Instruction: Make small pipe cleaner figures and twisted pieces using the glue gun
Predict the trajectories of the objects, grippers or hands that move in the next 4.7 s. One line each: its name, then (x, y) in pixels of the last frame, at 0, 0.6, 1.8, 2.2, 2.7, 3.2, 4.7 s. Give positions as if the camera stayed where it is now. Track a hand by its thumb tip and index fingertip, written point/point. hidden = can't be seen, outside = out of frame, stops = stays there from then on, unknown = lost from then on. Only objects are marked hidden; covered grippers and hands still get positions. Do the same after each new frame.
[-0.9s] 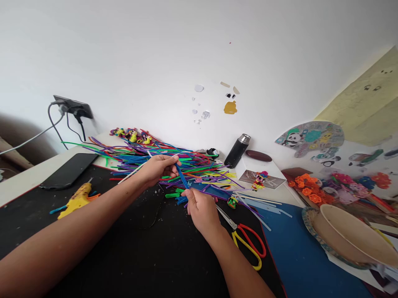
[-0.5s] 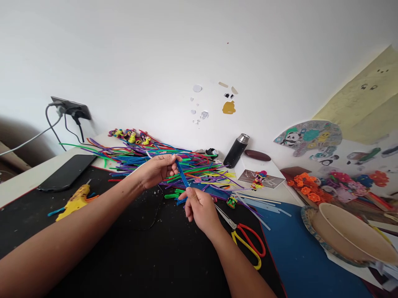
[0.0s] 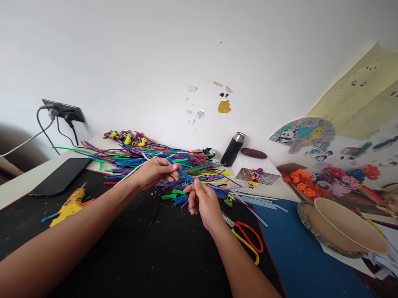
blue pipe cleaner: (185, 175) (195, 179) (196, 180) (193, 182) (189, 182) (185, 186) (192, 188)
left hand: (180, 167)/(176, 173) (182, 169)/(184, 170) (189, 184)/(179, 193) (187, 188)/(177, 198) (178, 193)/(172, 201) (172, 194)/(168, 202) (183, 194)/(173, 199)
right hand: (197, 177)/(185, 192) (195, 178)/(191, 181) (194, 179)/(195, 191) (191, 182)/(192, 192) (185, 187)/(185, 196) (179, 192)/(182, 203) (189, 182)/(192, 198)

